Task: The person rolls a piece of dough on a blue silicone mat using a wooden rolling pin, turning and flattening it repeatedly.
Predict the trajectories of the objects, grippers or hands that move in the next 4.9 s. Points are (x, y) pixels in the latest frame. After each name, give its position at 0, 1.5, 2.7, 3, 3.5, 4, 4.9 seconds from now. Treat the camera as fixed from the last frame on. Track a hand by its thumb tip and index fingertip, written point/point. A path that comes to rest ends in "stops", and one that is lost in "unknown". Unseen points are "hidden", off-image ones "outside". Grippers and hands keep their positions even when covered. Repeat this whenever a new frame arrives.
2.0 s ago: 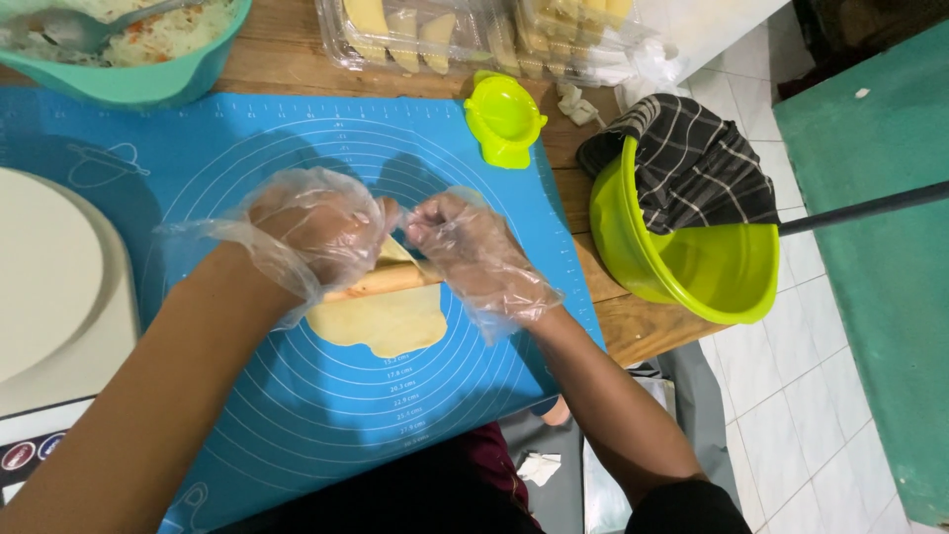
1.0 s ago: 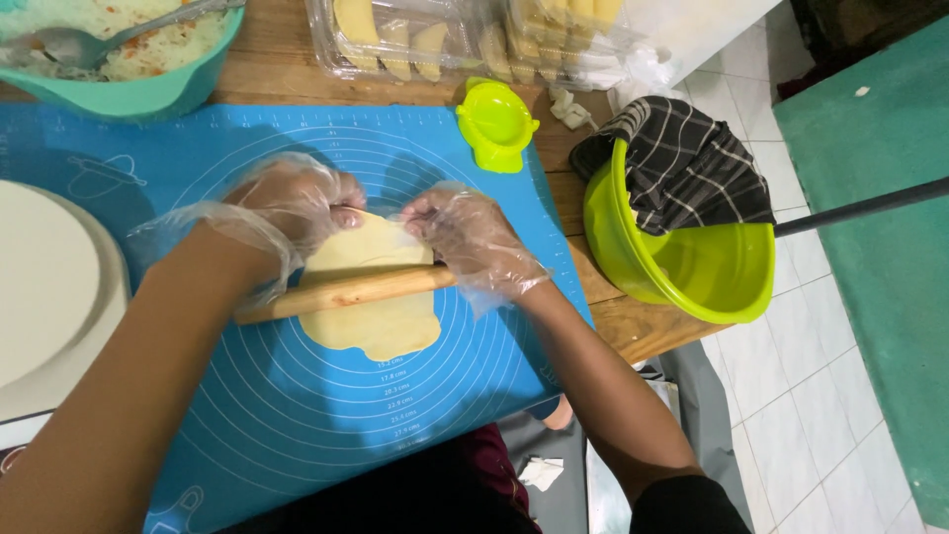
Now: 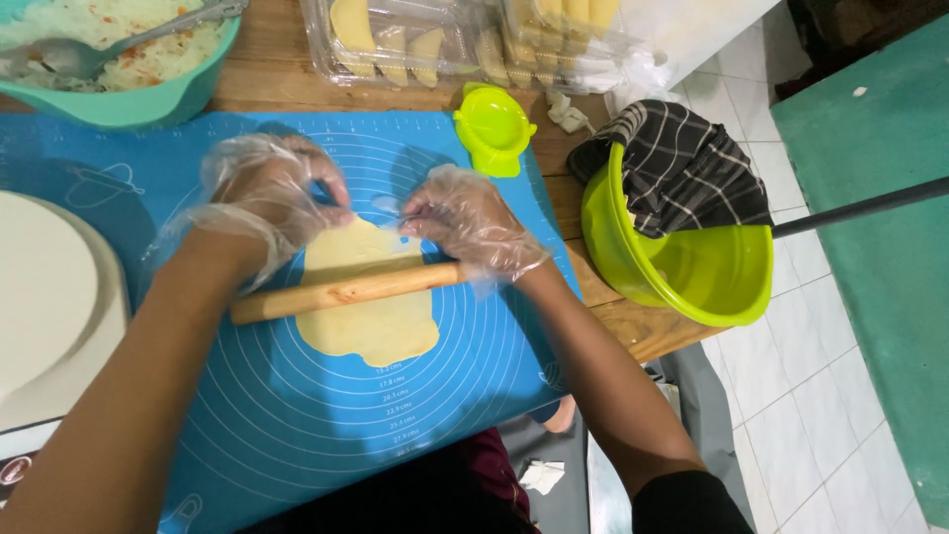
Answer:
wooden rolling pin: (351, 291) (371, 249) (370, 262) (367, 245) (369, 236) (371, 232) (367, 223)
pale yellow dough sheet: (366, 292) (378, 274) stops
left hand: (350, 213)/(338, 202) (336, 181)/(323, 110) (337, 216)/(317, 145) (330, 176)/(303, 101) (332, 163)/(302, 87) (330, 138)/(302, 69) (324, 119)/(292, 52)
right hand: (405, 228)/(402, 212) (441, 171)/(447, 153) (450, 206)/(448, 182) (442, 177)/(435, 156) (441, 170)/(430, 138) (446, 157)/(437, 145) (451, 159)/(443, 141)

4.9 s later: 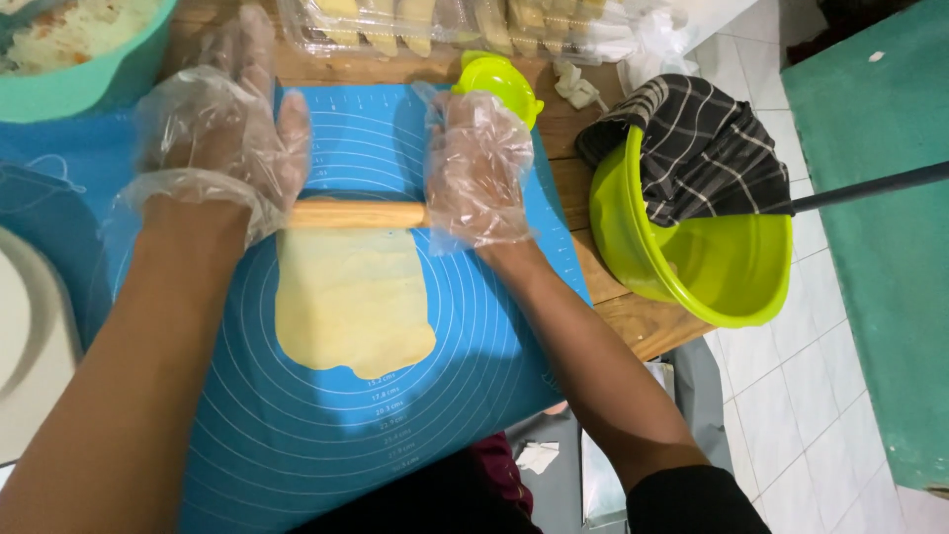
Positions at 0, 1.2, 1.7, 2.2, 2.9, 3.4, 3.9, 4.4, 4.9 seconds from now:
wooden rolling pin: (347, 215) (335, 206) (345, 225) (355, 232) (358, 240) (361, 257) (362, 245) (355, 235) (350, 228)
left hand: (292, 98)/(249, 14) (282, 70)/(268, 78) (293, 111)/(275, 130) (316, 166)/(285, 88) (316, 149)/(276, 67) (315, 189)/(269, 103) (270, 168)/(229, 80) (298, 150)/(249, 59) (290, 139)/(236, 53)
right hand: (440, 141)/(431, 120) (442, 129)/(439, 117) (446, 153)/(421, 128) (465, 156)/(427, 138) (472, 135)/(456, 132) (443, 150)/(473, 210) (443, 120)/(437, 157) (441, 122)/(456, 168) (435, 150)/(419, 124)

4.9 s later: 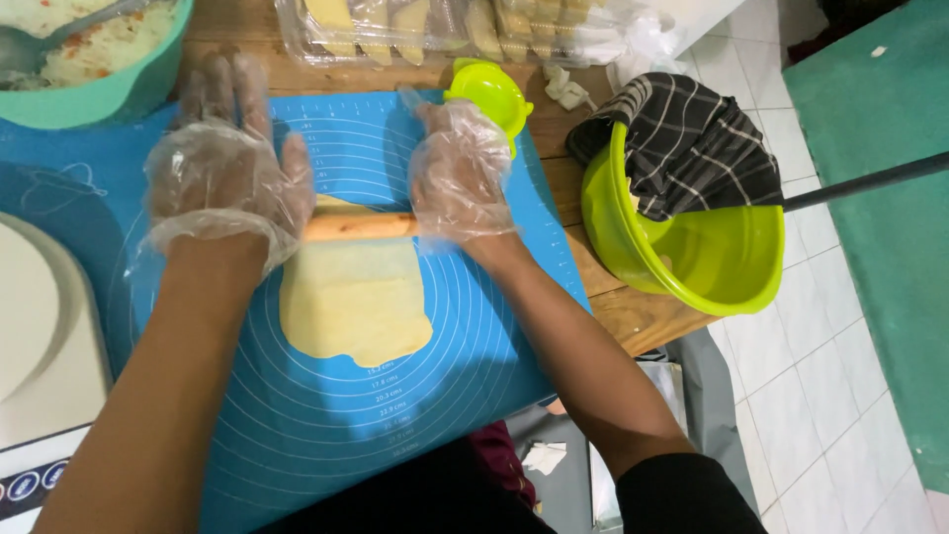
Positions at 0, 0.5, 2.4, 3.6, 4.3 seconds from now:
wooden rolling pin: (351, 227) (350, 234) (348, 291) (340, 278) (357, 325)
left hand: (292, 142)/(240, 63) (293, 149)/(233, 66) (212, 224)/(239, 196) (263, 217)/(202, 144) (289, 307)/(226, 240)
right hand: (432, 151)/(416, 127) (459, 130)/(410, 113) (471, 203)/(418, 180) (453, 185)/(399, 156) (452, 273)/(449, 222)

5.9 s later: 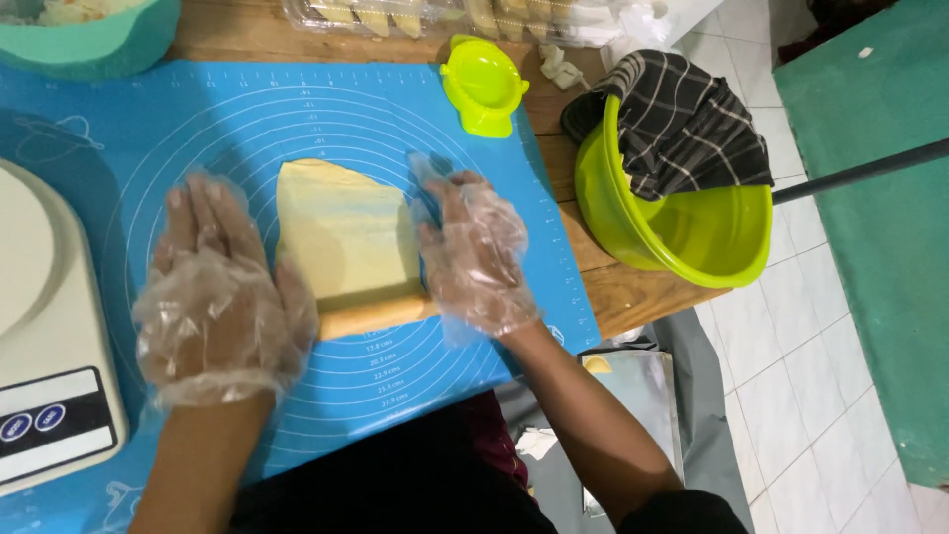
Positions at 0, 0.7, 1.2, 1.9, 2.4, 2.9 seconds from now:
wooden rolling pin: (360, 317) (359, 327) (367, 351) (365, 367) (376, 389) (359, 327)
left hand: (283, 262)/(214, 184) (281, 299)/(218, 219) (283, 321)/(229, 244) (272, 328)/(231, 254) (316, 382)/(260, 297) (290, 260)/(232, 175)
right hand: (421, 219)/(414, 180) (452, 234)/(439, 200) (436, 260)/(435, 209) (419, 265)/(432, 214) (443, 310)/(456, 258) (425, 196)/(442, 147)

